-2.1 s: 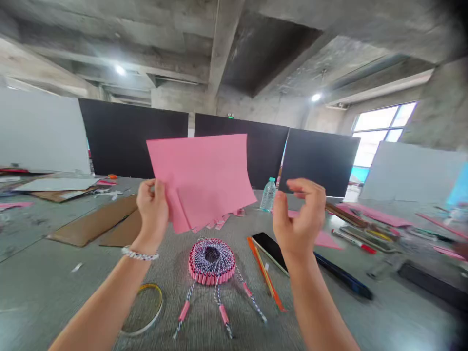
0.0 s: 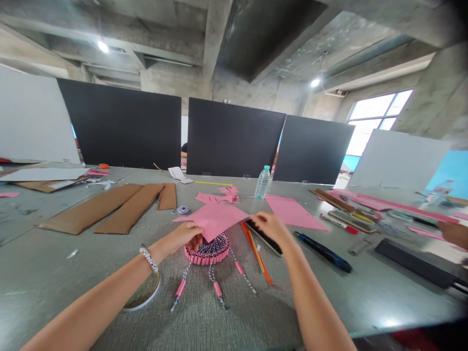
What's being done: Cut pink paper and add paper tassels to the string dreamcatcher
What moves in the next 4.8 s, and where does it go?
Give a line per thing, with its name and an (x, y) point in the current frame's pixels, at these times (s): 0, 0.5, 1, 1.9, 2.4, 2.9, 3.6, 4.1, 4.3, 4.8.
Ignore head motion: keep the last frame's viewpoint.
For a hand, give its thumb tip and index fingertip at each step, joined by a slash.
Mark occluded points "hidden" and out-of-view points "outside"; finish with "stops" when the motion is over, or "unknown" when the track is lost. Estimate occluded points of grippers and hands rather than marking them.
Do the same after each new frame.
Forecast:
pink paper sheet with folded edge: (214, 218) (191, 226) (185, 231) (184, 224) (184, 228) (184, 228) (188, 228) stops
black and blue utility knife: (324, 252) (279, 227) (248, 210) (246, 207) (249, 216) (209, 232) (160, 258) (161, 262) stops
left hand: (208, 230)/(204, 237) (169, 235)/(164, 245) (149, 280)/(149, 274) (161, 251)/(166, 258) (161, 239)/(166, 244) (154, 247)/(167, 236) (152, 257)/(166, 249) (155, 263)/(170, 254) (157, 265)/(170, 254) (157, 269)/(171, 251)

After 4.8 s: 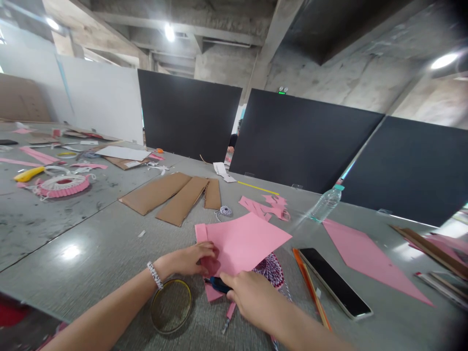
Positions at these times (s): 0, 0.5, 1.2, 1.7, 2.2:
pink paper sheet with folded edge: (239, 244) (238, 245) (232, 246) (228, 243) (229, 242)
black and blue utility knife: (222, 287) (226, 292) (221, 310) (295, 317) (367, 323)
left hand: (206, 275)/(220, 261) (206, 273)/(219, 263) (202, 270)/(216, 264) (204, 267)/(216, 259) (205, 286)/(212, 275)
right hand: (234, 295)/(228, 289) (240, 302)/(230, 294) (237, 328)/(231, 301) unknown

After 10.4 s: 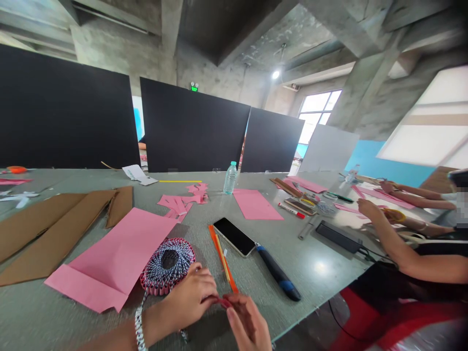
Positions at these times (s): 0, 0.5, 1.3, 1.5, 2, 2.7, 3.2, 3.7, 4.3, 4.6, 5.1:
black and blue utility knife: (278, 273) (278, 273) (278, 273) (278, 273) (278, 273) (278, 273) (274, 267) (202, 267) (107, 290) stops
small pink paper piece: (224, 303) (223, 309) (219, 315) (218, 317) (216, 314) (213, 305) stops
left hand: (219, 300)/(217, 305) (215, 303)/(217, 308) (214, 304)/(221, 310) (213, 315)/(220, 309) (216, 309)/(218, 314) (147, 323)/(162, 322) (25, 334)/(52, 316) (91, 302)/(114, 274) (86, 292)/(96, 293) (85, 299)/(91, 300) (85, 302)/(94, 306)
right hand: (230, 308)/(227, 305) (223, 311)/(223, 297) (218, 313)/(222, 302) (218, 313)/(222, 310) (215, 312)/(217, 314) (258, 306)/(255, 298) (270, 262)/(276, 269) (184, 276)/(193, 254) (107, 295)/(113, 288) (98, 295)/(112, 284) (100, 295)/(111, 287)

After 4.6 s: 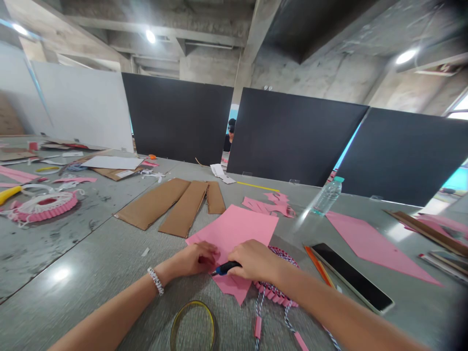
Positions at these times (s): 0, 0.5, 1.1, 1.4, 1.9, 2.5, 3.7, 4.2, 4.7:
pink paper sheet with folded edge: (233, 244) (234, 244) (234, 244) (232, 243) (216, 244) (198, 251) (171, 260) (172, 261) (175, 254)
black and blue utility knife: (231, 267) (230, 267) (231, 268) (236, 265) (236, 267) (236, 254) (226, 244) (253, 228) (238, 290)
left hand: (213, 268)/(216, 272) (214, 271)/(220, 278) (210, 271)/(220, 276) (207, 278)/(223, 269) (207, 265)/(214, 271) (202, 257)/(210, 253) (211, 261)/(212, 239) (213, 262)/(216, 245) (217, 261)/(223, 244)
right hand: (229, 272)/(233, 267) (228, 272)/(230, 268) (231, 273)/(234, 269) (236, 268)/(237, 266) (238, 269)/(237, 268) (237, 255)/(236, 254) (224, 252)/(227, 240) (259, 235)/(253, 225) (246, 304)/(240, 279)

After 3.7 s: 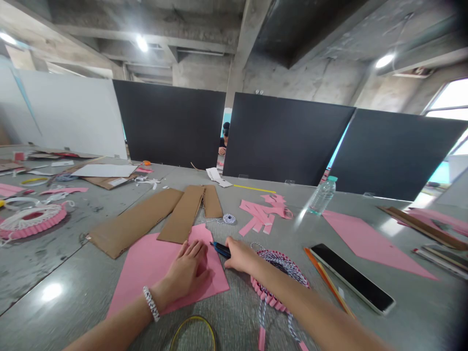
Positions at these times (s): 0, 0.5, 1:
black and blue utility knife: (224, 252) (251, 234) (239, 304)
left hand: (209, 270)/(209, 246) (212, 271)/(214, 253) (216, 270)/(221, 251)
right hand: (223, 259)/(225, 247) (258, 241)/(251, 230) (248, 315)/(241, 288)

